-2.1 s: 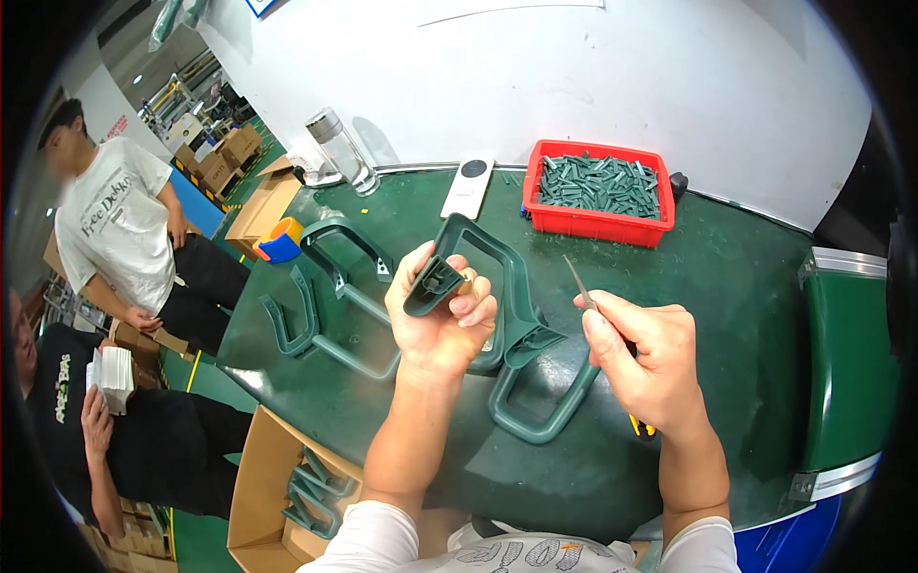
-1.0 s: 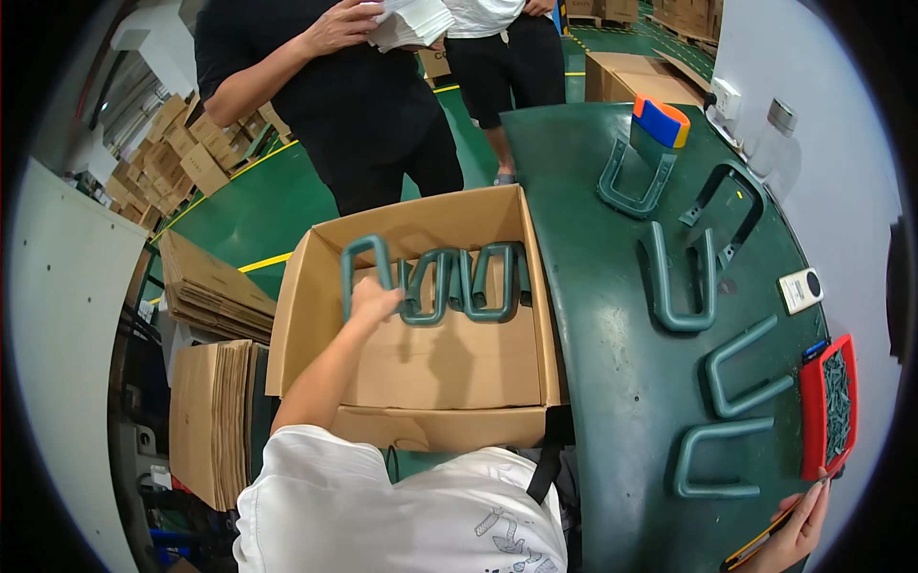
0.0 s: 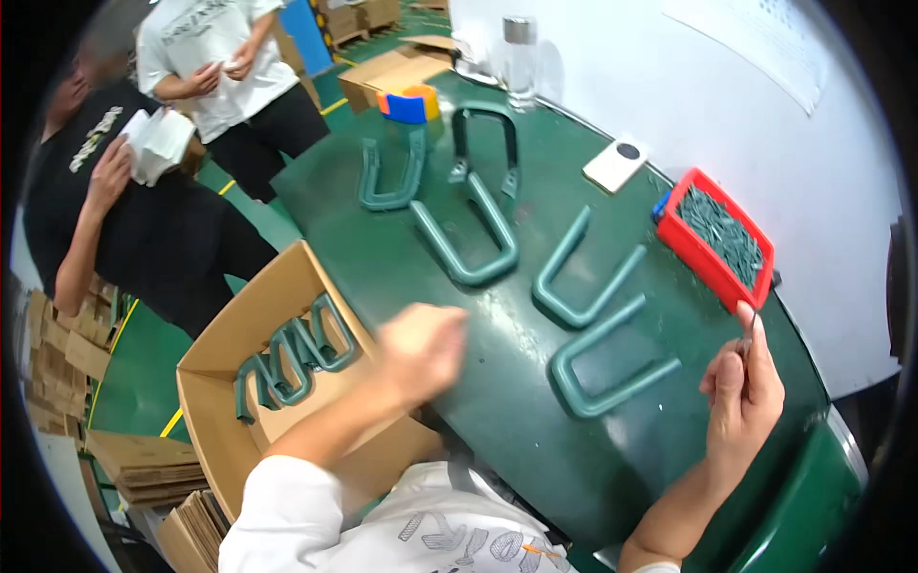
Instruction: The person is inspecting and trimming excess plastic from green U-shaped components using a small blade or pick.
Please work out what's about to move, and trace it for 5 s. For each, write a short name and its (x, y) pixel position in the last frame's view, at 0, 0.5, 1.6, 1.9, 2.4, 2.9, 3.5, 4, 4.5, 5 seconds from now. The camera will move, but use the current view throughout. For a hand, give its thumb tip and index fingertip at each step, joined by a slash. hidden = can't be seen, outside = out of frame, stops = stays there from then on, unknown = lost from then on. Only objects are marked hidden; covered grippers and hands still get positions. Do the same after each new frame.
green U-shaped plastic handle: (601, 368) (601, 368) (619, 275) (636, 276) (679, 290) (697, 335) (691, 318) (556, 209) (639, 250) (694, 348)
yellow utility knife: (746, 351) (764, 377) (691, 345) (707, 342) (652, 380) hidden hidden (759, 443) (753, 335) (751, 334)
left hand: (442, 329)/(445, 319) (616, 355)/(601, 338) (671, 197)/(668, 191) (681, 202)/(677, 199) (694, 229)/(680, 211) (714, 285)/(706, 252) (698, 267)/(692, 233) (618, 147)/(612, 168) (706, 253)/(695, 262) (714, 311)/(706, 289)
right hand: (731, 351)/(740, 312) (754, 356)/(753, 333) (671, 330)/(682, 302) (685, 331)/(689, 301) (694, 321)/(686, 317) (677, 319)/(680, 324) (671, 323)/(674, 338) (778, 471)/(759, 464) (756, 299)/(747, 279) (749, 302)/(728, 291)

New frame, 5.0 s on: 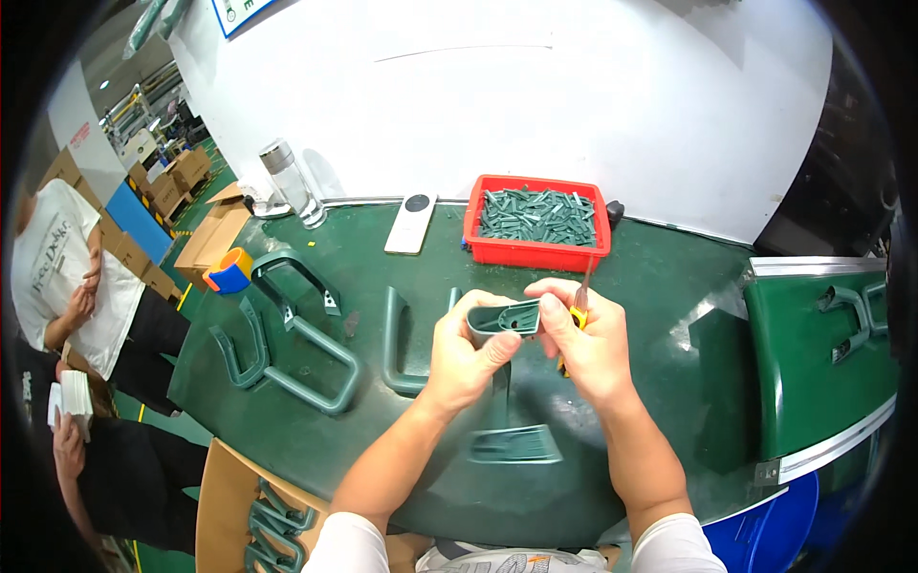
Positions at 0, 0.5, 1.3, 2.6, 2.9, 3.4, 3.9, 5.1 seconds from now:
green U-shaped plastic handle: (505, 384) (445, 383) (449, 384) (433, 396) (431, 397) (424, 393) (425, 402) (451, 337)
yellow utility knife: (577, 315) (541, 343) (538, 339) (551, 374) (548, 375) (540, 420) (556, 422) (537, 348)
left hand: (511, 335)/(509, 308) (452, 341)/(461, 293) (454, 339)/(463, 293) (454, 369)/(476, 327) (456, 371)/(480, 326) (459, 370)/(462, 322) (468, 388)/(471, 336) (441, 291)/(412, 249)
right hand: (549, 295)/(531, 294) (512, 338)/(522, 334) (509, 336)/(520, 333) (530, 341)/(537, 383) (527, 346)/(536, 384) (507, 388)/(510, 410) (506, 385)/(513, 411) (507, 366)/(521, 354)

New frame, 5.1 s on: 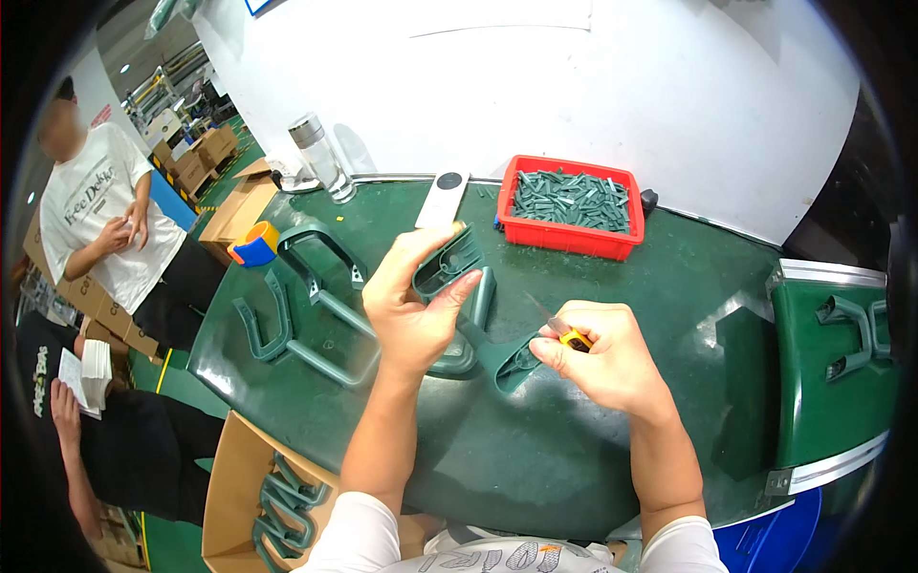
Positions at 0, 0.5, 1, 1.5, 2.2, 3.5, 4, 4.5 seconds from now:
green U-shaped plastic handle: (480, 318) (446, 270) (385, 330) (386, 331) (392, 337) (383, 337) stops
yellow utility knife: (568, 334) (594, 327) (573, 313) (572, 311) (573, 304) (588, 365) (583, 384) (588, 362)
left hand: (472, 270)/(444, 227) (518, 293)/(527, 276) (486, 300)/(460, 252) (489, 302)/(461, 254) (494, 306)/(462, 260) (486, 335)/(468, 274) stops
right hand: (537, 350)/(551, 338) (559, 306)/(565, 288) (555, 309)/(566, 308) (553, 310)/(564, 307) (561, 301)/(571, 301) (571, 323)/(565, 366) (557, 338)/(554, 378) (569, 315)/(562, 356)

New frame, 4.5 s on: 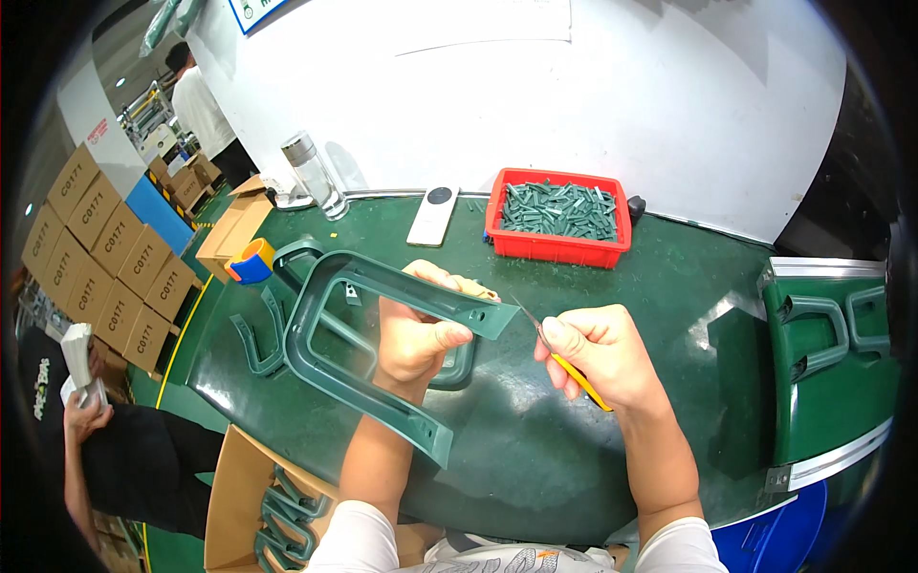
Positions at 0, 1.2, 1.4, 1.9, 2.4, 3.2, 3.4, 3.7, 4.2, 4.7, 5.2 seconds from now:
green U-shaped plastic handle: (373, 344) (270, 450) (263, 527) outside (278, 567) stops
yellow utility knife: (568, 365) (627, 334) (626, 328) (601, 339) (596, 344) (608, 344) (617, 348) (626, 352) (614, 351) (596, 370) (652, 367)
left hand: (473, 339)/(450, 282) (305, 470)/(294, 460) (286, 537)/(271, 537) (264, 562)/(263, 554) outside (256, 496)/(256, 491) (313, 445)/(317, 440) (444, 384)/(444, 385) (547, 349)/(547, 350) (555, 344)/(554, 344) (551, 342)/(551, 343)
right hand: (547, 321)/(543, 361) (631, 267)/(610, 281) (626, 262)/(605, 271) (591, 277)/(575, 291) (585, 282)/(573, 299) (604, 282)/(586, 297) (617, 284)/(597, 300) (631, 285)/(607, 302) (617, 288)/(597, 304) (584, 317)/(575, 336) (630, 366)/(636, 368)

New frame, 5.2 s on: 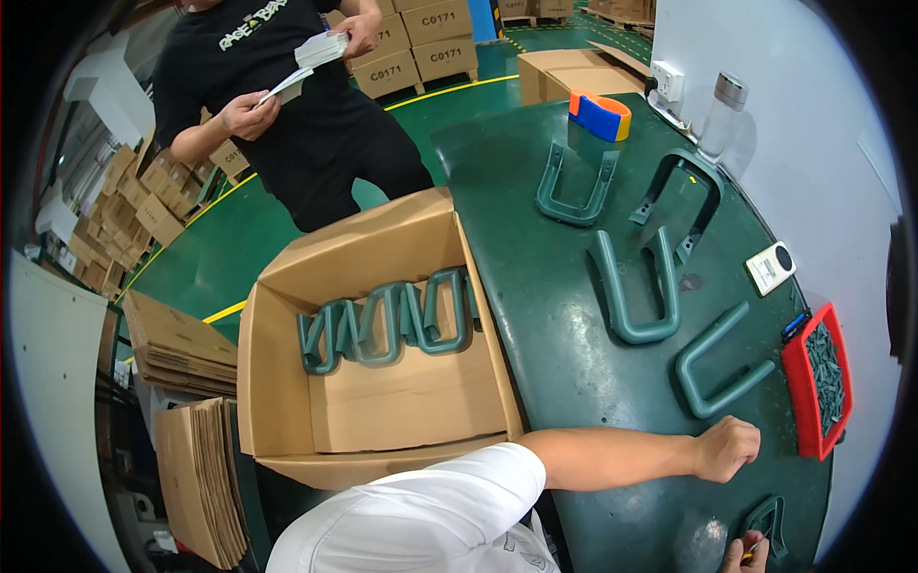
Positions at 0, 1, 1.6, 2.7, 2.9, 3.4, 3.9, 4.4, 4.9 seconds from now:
green U-shaped plastic handle: (763, 523) (742, 541) (760, 461) (768, 400) (754, 401) (752, 405) (759, 406) (751, 366) (751, 407)
yellow utility knife: (750, 550) outside (763, 522) (769, 475) (763, 473) (741, 478) (735, 491) (764, 545) (758, 462)
left hand: (740, 457)/(740, 459) (736, 446)/(739, 452) (758, 394)/(765, 403) (760, 386)/(765, 364) (752, 396)/(754, 370) (744, 442)/(752, 405) (736, 437)/(753, 402) (743, 372)/(748, 344) (756, 384)/(769, 374)
right hand: (749, 535)/(743, 538) (715, 572)/(725, 572) (756, 518)/(776, 507) (764, 446)/(778, 431) (761, 444)/(769, 429) (765, 440)/(753, 434) (753, 441)/(739, 459) (778, 516)/(780, 504) (757, 439)/(744, 442)

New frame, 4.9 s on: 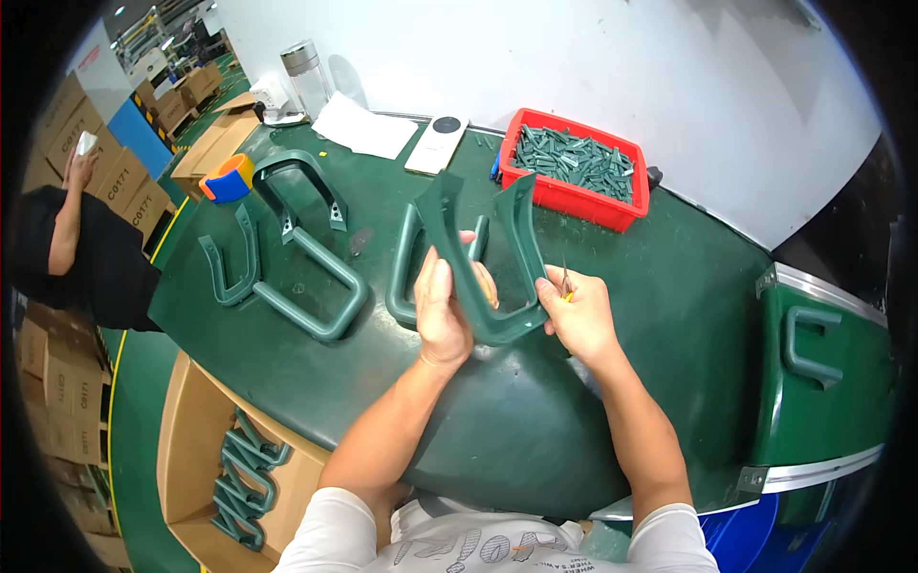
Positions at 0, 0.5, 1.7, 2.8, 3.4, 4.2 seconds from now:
green U-shaped plastic handle: (491, 272) (410, 235) (453, 212) (443, 211) (410, 204) (414, 207)
yellow utility knife: (567, 292) (569, 337) (593, 301) (588, 298) (572, 300) (568, 320)
left hand: (452, 264)/(469, 237) (483, 265)/(468, 239) (509, 294)/(499, 268) (514, 302)/(503, 270) (497, 297)/(478, 257) (496, 311)/(481, 262)
right hand: (538, 282)/(534, 293) (569, 279)/(526, 296) (546, 296)/(558, 295) (546, 293)/(551, 295) (550, 296)/(545, 296) (535, 314)/(542, 322)

